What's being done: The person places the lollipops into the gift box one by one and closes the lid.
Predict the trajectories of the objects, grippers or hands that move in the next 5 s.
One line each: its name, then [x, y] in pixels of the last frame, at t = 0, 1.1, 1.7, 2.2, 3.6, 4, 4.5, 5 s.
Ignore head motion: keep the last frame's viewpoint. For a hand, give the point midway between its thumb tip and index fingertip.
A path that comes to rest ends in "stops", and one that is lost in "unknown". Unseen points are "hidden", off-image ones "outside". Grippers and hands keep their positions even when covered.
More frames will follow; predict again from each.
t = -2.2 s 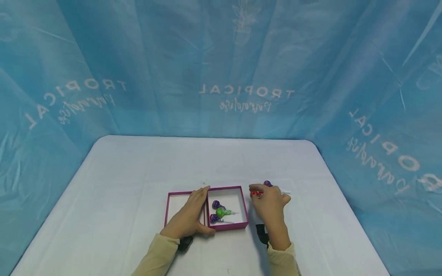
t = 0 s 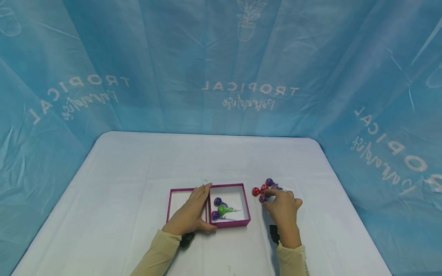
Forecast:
purple lollipop: [262, 199] [263, 198] [260, 193] [249, 189] [222, 196] stops
right hand: [266, 198] [265, 199] [261, 195] [250, 190] [222, 196] stops

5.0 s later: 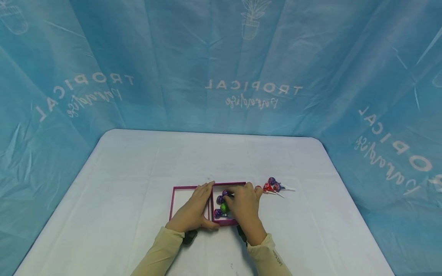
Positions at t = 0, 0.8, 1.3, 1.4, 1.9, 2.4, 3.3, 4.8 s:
right hand: [226, 194] [225, 194] [225, 194] [226, 194] [230, 190] [246, 185] [265, 188] [260, 189]

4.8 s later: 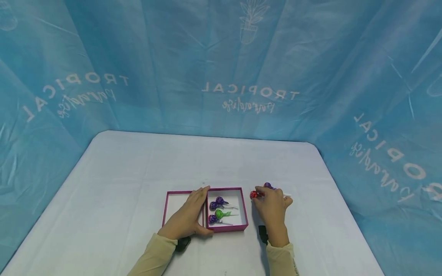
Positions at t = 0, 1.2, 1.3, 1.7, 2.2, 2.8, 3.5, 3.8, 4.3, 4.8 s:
red lollipop: [254, 195] [253, 195] [253, 195] [252, 194] [253, 195] [253, 194] [253, 192] [252, 189] [249, 191] [242, 195]
right hand: [256, 194] [254, 195] [254, 195] [253, 196] [253, 196] [253, 196] [253, 193] [253, 191] [249, 192] [242, 196]

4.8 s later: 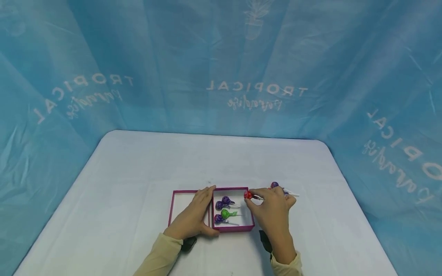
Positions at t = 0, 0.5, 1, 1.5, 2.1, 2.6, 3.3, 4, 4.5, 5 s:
red lollipop: [248, 195] [239, 199] [232, 203] [226, 207] [229, 209] [228, 210] [229, 214] stops
right hand: [248, 196] [239, 200] [232, 205] [226, 207] [227, 210] [226, 211] [227, 217] stops

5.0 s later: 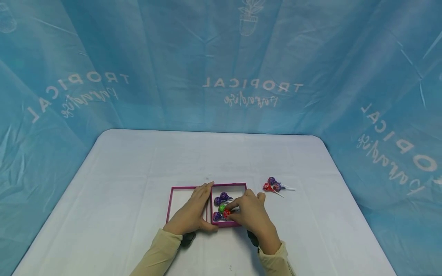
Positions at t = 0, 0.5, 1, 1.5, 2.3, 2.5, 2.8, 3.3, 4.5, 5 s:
right hand: [227, 214] [227, 214] [227, 212] [234, 194] [263, 180] [265, 182] [266, 183] [267, 184] stops

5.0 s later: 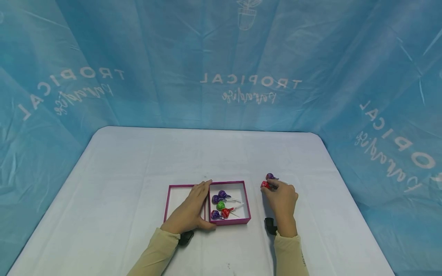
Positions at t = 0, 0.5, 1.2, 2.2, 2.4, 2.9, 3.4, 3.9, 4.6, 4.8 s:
red lollipop: [264, 185] [265, 185] [264, 185] [253, 183] [251, 184] [241, 186] [231, 193] [226, 197] [224, 201] [224, 201]
right hand: [266, 184] [266, 185] [265, 185] [254, 184] [251, 185] [241, 187] [231, 194] [225, 198] [223, 202] [223, 203]

